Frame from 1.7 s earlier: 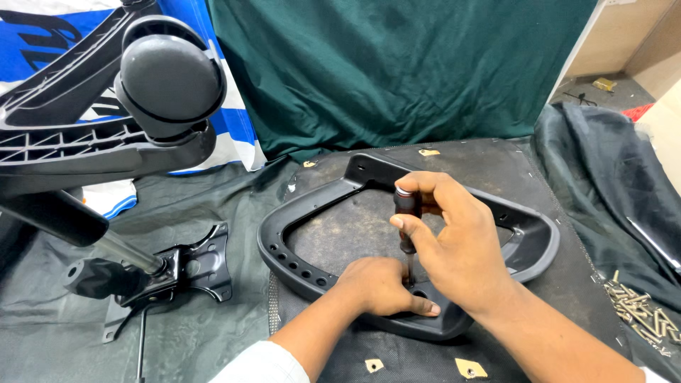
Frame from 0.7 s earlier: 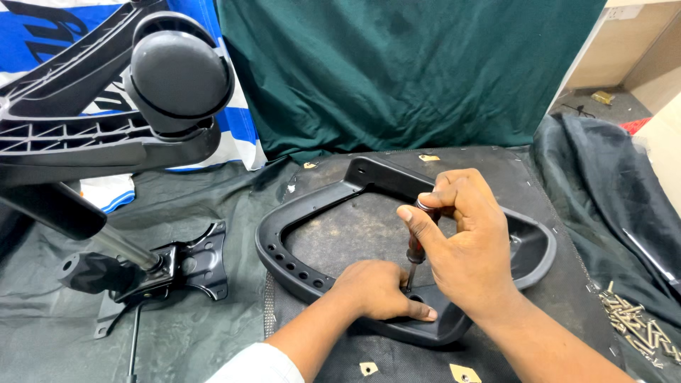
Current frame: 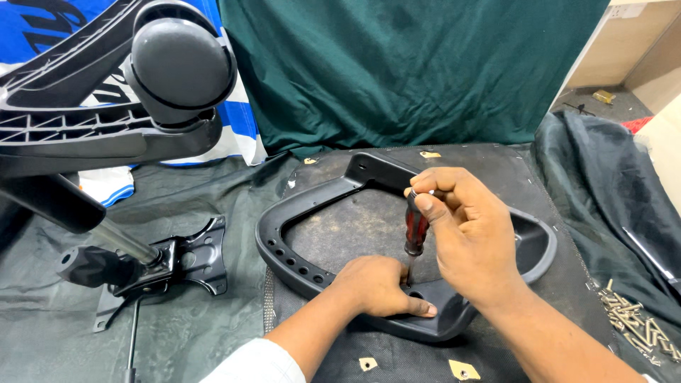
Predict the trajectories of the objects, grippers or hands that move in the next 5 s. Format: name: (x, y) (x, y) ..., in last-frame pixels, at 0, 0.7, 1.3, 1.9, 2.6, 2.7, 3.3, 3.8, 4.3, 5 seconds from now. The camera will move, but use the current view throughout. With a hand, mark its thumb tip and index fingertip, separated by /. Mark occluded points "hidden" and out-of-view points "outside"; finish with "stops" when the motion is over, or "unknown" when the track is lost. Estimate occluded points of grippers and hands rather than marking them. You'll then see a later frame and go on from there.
red and black screwdriver: (415, 239) (412, 236) (414, 233) (415, 232) (418, 232) (416, 232) (420, 232) (420, 228) (479, 222) (443, 309)
left hand: (432, 317)/(398, 297) (432, 316)/(403, 289) (427, 304)/(409, 289) (407, 288)/(403, 282) (413, 290)/(404, 285) (404, 287)/(403, 285) (415, 293)/(399, 289) (415, 286)/(401, 285) (412, 280)/(402, 283) (402, 255)/(396, 263)
right hand: (419, 199)/(419, 188) (423, 195)/(411, 184) (420, 195)/(409, 181) (410, 205)/(416, 182) (437, 197)/(425, 174) (439, 196)/(421, 175) (428, 199)/(438, 178) (422, 201)/(435, 174) (494, 155)/(483, 139) (402, 253)/(401, 259)

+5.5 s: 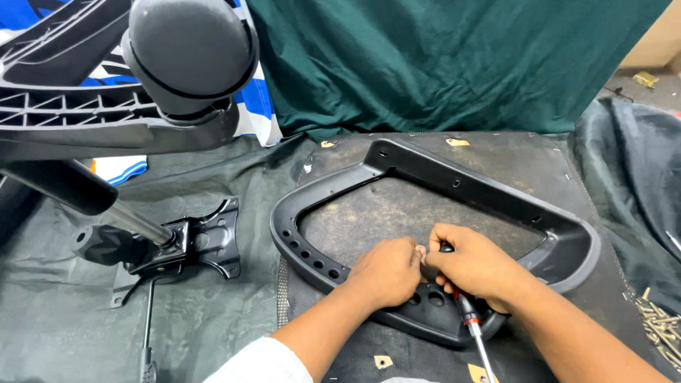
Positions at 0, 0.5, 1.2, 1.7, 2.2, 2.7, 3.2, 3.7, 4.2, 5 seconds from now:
red and black screwdriver: (468, 314) (467, 315) (497, 296) (511, 371) outside outside outside outside (624, 339) (516, 207)
black plastic loop armrest: (430, 240) (427, 242) (425, 240) (411, 232) (435, 242) (395, 222) (395, 222) (395, 222) (416, 233) (385, 209)
left hand: (422, 249)/(413, 261) (419, 249)/(415, 268) (433, 286)/(418, 276) (431, 295)/(421, 277) (512, 343)/(521, 298) outside/(630, 337) outside/(636, 314) (680, 375)/outside (468, 307)/(448, 283) (380, 306)/(386, 250)
right hand: (426, 258)/(434, 263) (419, 262)/(425, 272) (473, 211)/(469, 213) (478, 262)/(477, 271) (564, 288)/(557, 298) (627, 298)/(623, 315) (618, 300)/(615, 309) (624, 288)/(630, 304) (651, 292)/(634, 244) (585, 166)/(620, 158)

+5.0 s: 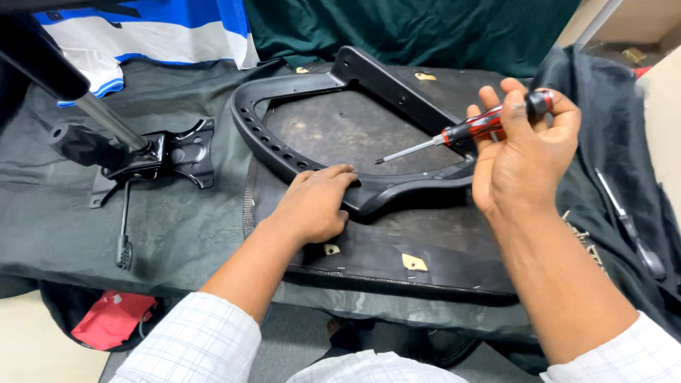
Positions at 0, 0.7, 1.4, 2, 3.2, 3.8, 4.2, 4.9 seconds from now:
red and black screwdriver: (460, 132) (443, 144) (446, 172) (449, 172) (465, 172) (464, 177) (437, 174) (421, 165)
black plastic loop armrest: (358, 138) (337, 151) (358, 157) stops
left hand: (342, 217)/(354, 174) (333, 236)/(358, 188) (403, 222)/(397, 220) (392, 219)/(390, 217) (396, 210)/(404, 208) (395, 212)/(402, 207) (396, 214)/(401, 208) (398, 218)/(396, 209)
right hand: (512, 95)/(541, 93) (454, 114)/(489, 97) (460, 142)/(487, 124) (456, 154)/(480, 121) (489, 154)/(514, 131) (487, 159)/(512, 135) (442, 161)/(469, 134) (414, 148)/(435, 114)

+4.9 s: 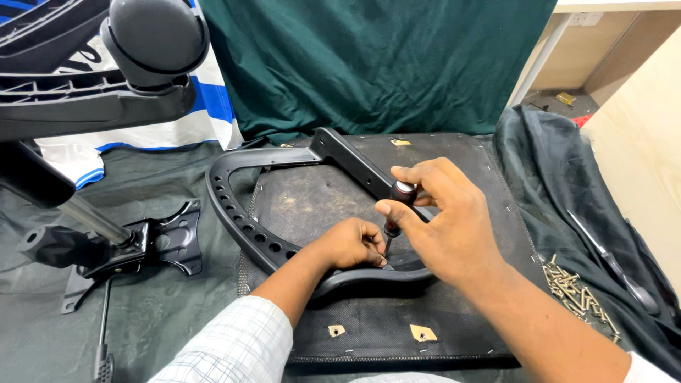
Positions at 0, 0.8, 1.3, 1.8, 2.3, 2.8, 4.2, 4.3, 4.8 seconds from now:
right hand: (385, 206)/(397, 173) (395, 199)/(395, 180) (396, 197)/(395, 183) (403, 196)/(402, 185) (394, 198)/(409, 187) (399, 189)/(394, 177) (380, 201)/(396, 190) (383, 202)/(392, 192) (389, 199)/(397, 194)

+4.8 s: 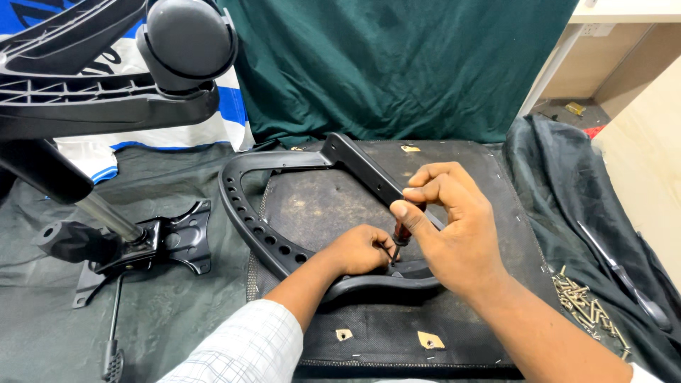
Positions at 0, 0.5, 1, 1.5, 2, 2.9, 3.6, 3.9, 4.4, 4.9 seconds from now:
right hand: (403, 207)/(411, 202) (415, 197)/(410, 187) (412, 196)/(407, 184) (414, 195)/(409, 186) (406, 200)/(402, 192) (411, 195)/(407, 187) (418, 196)/(410, 186) (399, 204)/(411, 194) (398, 204)/(412, 192) (398, 205)/(399, 184)

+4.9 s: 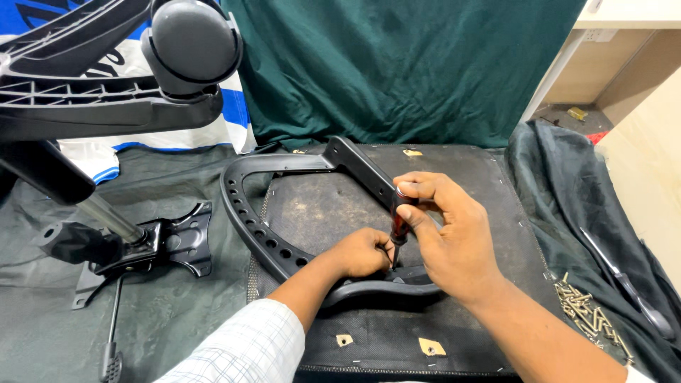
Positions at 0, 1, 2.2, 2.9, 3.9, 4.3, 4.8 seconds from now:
right hand: (403, 209)/(404, 188) (413, 203)/(412, 191) (407, 205)/(412, 194) (411, 203)/(405, 193) (408, 201)/(412, 193) stops

